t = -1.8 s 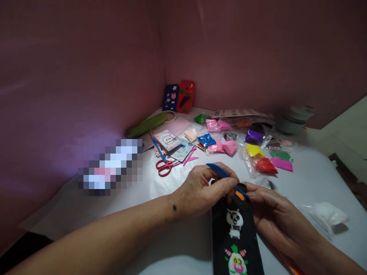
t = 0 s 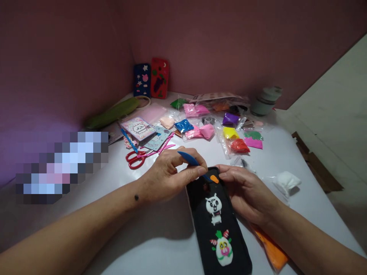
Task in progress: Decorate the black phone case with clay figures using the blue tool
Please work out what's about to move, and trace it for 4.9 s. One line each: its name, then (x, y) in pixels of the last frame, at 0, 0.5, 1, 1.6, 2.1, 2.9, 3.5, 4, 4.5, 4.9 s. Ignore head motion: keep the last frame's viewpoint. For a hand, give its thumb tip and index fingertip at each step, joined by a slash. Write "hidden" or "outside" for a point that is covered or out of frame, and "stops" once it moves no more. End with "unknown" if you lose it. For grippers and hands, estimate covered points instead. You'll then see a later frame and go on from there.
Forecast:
black phone case: (218, 222) (218, 221) (219, 221) (219, 221) (219, 221) (219, 221) (211, 218) (213, 217) (212, 221) (212, 221)
blue sculpting tool: (193, 163) (194, 164) (194, 163) (193, 162) (195, 163) (194, 164) (180, 141) (185, 151) (207, 163) (207, 163)
left hand: (205, 170)/(206, 176) (205, 168)/(207, 176) (205, 169)/(207, 176) (204, 167)/(206, 177) (205, 168)/(205, 179) (204, 169)/(205, 178) (189, 138)/(189, 150) (198, 153)/(194, 162) (196, 148)/(195, 153) (198, 165)/(197, 166)
right hand: (219, 180)/(214, 176) (219, 180)/(214, 177) (218, 179)/(213, 174) (219, 181)/(211, 175) (218, 180)/(212, 176) (218, 180)/(210, 176) (216, 177)/(206, 168) (218, 169)/(213, 164) (236, 159)/(226, 162) (233, 179)/(215, 172)

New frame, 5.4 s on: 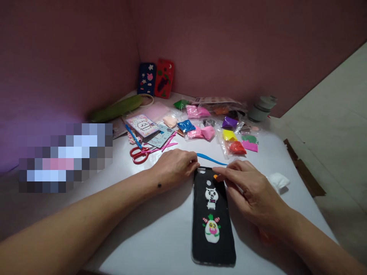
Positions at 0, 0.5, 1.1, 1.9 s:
right hand: (230, 182)/(212, 175) (231, 184)/(215, 182) (232, 186)/(214, 176) (232, 182)/(214, 168)

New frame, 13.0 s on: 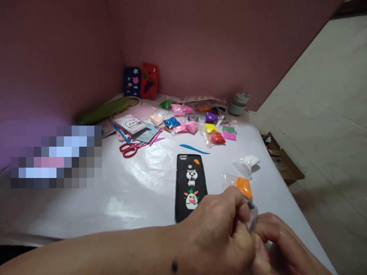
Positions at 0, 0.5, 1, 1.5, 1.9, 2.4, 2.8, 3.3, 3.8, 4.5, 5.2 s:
clear bag of black clay: (252, 214) (260, 218) (250, 208) (245, 205) (241, 212) (242, 217) (242, 233) (225, 180) (225, 173) (230, 164) (229, 160)
small piece of black clay: hidden hidden hidden hidden hidden hidden hidden hidden hidden (216, 163) (207, 152)
left hand: (246, 230)/(243, 228) (251, 239)/(249, 243) (237, 213)/(236, 215) (225, 208)/(232, 209) (226, 205)/(237, 212) (229, 215)/(230, 228) (235, 211)/(232, 223) (220, 173)/(219, 181) (214, 171)/(216, 174) (216, 164)/(213, 166) (208, 153)/(212, 160)

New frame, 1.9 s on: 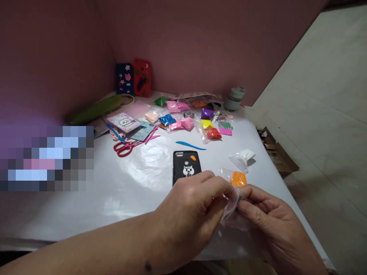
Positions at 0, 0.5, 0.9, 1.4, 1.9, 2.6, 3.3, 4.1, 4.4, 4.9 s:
clear bag of black clay: (235, 205) (236, 210) (236, 225) (219, 174) (219, 168) (225, 158) (224, 155) (215, 153) stops
small piece of black clay: hidden hidden hidden hidden hidden (211, 158) (202, 148) (200, 146) (201, 147) (201, 149)
left hand: (221, 199)/(231, 205) (224, 208)/(225, 221) (230, 204)/(227, 216) (214, 168)/(214, 175) (209, 166)/(211, 169) (210, 159)/(208, 162) (203, 149)/(207, 156) (203, 145)/(197, 153) (201, 144)/(200, 154) (204, 148)/(198, 157)
right hand: (236, 200)/(232, 204) (234, 207)/(231, 214) (234, 206)/(231, 212) (219, 169)/(222, 176) (218, 164)/(218, 168) (221, 156)/(219, 159) (224, 151)/(224, 151) (224, 145)/(223, 139) (228, 146)/(223, 145) (226, 149)/(219, 147)

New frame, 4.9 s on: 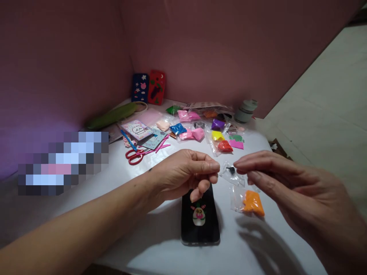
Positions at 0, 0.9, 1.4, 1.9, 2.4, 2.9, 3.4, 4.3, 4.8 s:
small piece of black clay: (218, 167) (216, 165) (218, 170) (218, 172) (217, 170) (217, 167) (214, 166) (217, 174) (218, 175)
left hand: (222, 167)/(216, 176) (219, 161)/(215, 174) (223, 165)/(214, 182) (220, 167)/(217, 184) (220, 171)/(216, 183) (219, 165)/(215, 176) (218, 165)/(211, 175) (221, 173)/(216, 183) (221, 172)/(215, 184)
right hand: (249, 171)/(241, 169) (225, 173)/(217, 167) (220, 177)/(214, 171) (221, 175)/(215, 172) (221, 175)/(214, 170) (223, 173)/(215, 168) (224, 171)/(217, 167) (221, 176)/(215, 175) (221, 178)/(217, 178)

